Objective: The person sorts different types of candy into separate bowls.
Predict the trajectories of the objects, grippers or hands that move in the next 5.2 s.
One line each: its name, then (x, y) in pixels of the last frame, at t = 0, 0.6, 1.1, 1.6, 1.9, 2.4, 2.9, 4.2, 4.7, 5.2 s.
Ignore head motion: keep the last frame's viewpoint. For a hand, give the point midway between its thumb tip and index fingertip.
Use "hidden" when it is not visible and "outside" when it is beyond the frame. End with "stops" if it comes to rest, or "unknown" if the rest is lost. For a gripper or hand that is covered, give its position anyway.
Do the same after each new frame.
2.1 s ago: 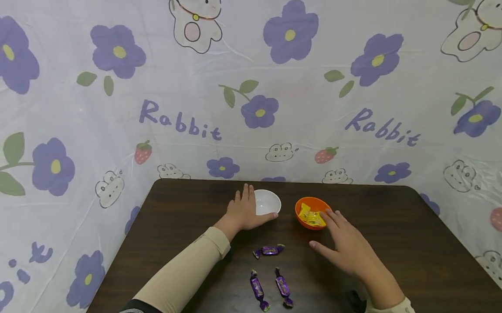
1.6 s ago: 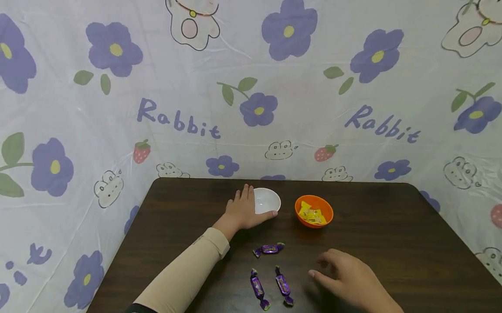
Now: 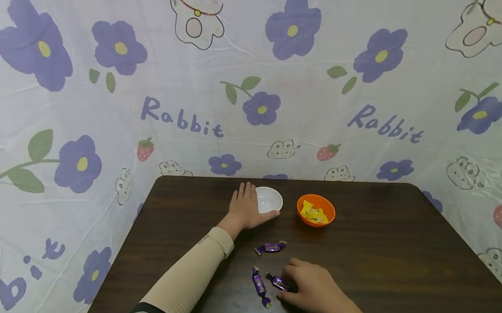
purple wrapped candy: (280, 283) (279, 283) (286, 276) (296, 257) (298, 250) (296, 234) (292, 215) (264, 208) stops
right hand: (281, 279) (281, 277) (288, 269) (295, 250) (297, 243) (295, 230) (291, 213) (275, 192) (280, 202) (281, 216)

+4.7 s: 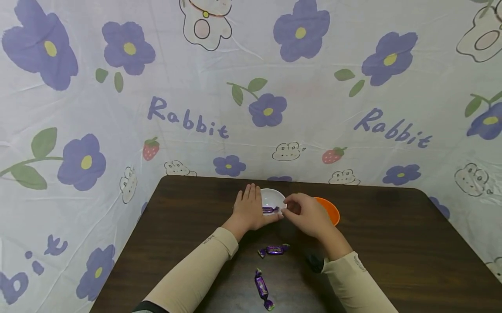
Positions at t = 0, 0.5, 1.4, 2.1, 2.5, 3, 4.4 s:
right hand: (284, 204) (285, 218) (286, 240) (277, 243) (274, 243) (271, 243) (275, 240)

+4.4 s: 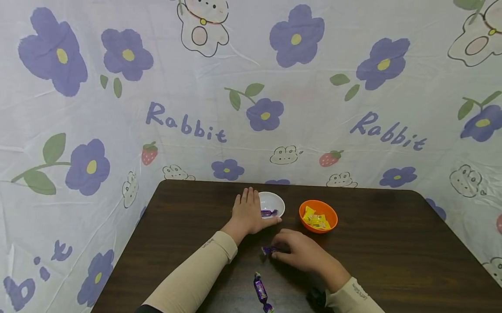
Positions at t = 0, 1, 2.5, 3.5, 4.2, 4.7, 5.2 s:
purple wrapped candy: (274, 250) (277, 238) (286, 218) (287, 206) (266, 208) stops
right hand: (273, 243) (277, 233) (285, 215) (285, 203) (277, 198) (281, 204) (284, 215)

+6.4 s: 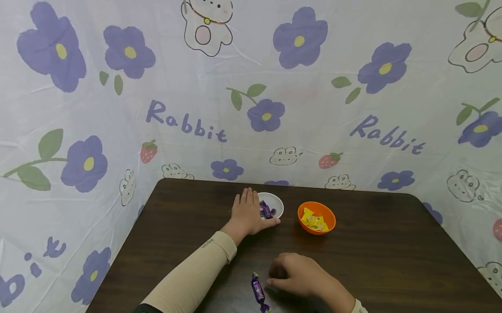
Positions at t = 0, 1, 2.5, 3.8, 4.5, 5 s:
purple wrapped candy: (258, 291) (253, 291) (253, 294) (290, 248) (303, 233) (300, 224)
right hand: (271, 268) (255, 285) (258, 284) (291, 242) (303, 229) (301, 222)

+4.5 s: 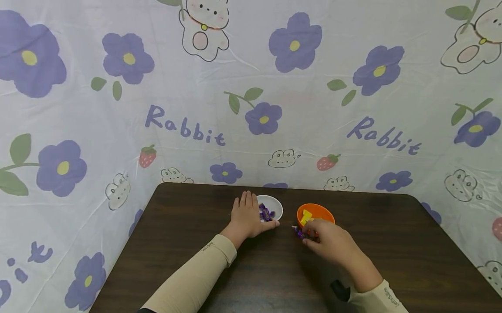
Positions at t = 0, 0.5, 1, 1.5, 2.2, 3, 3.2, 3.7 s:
purple wrapped candy: (302, 235) (299, 226) (296, 218) (288, 213) (281, 210) (276, 210) (275, 210) (272, 210)
right hand: (302, 231) (300, 224) (296, 216) (289, 211) (282, 208) (279, 208) stops

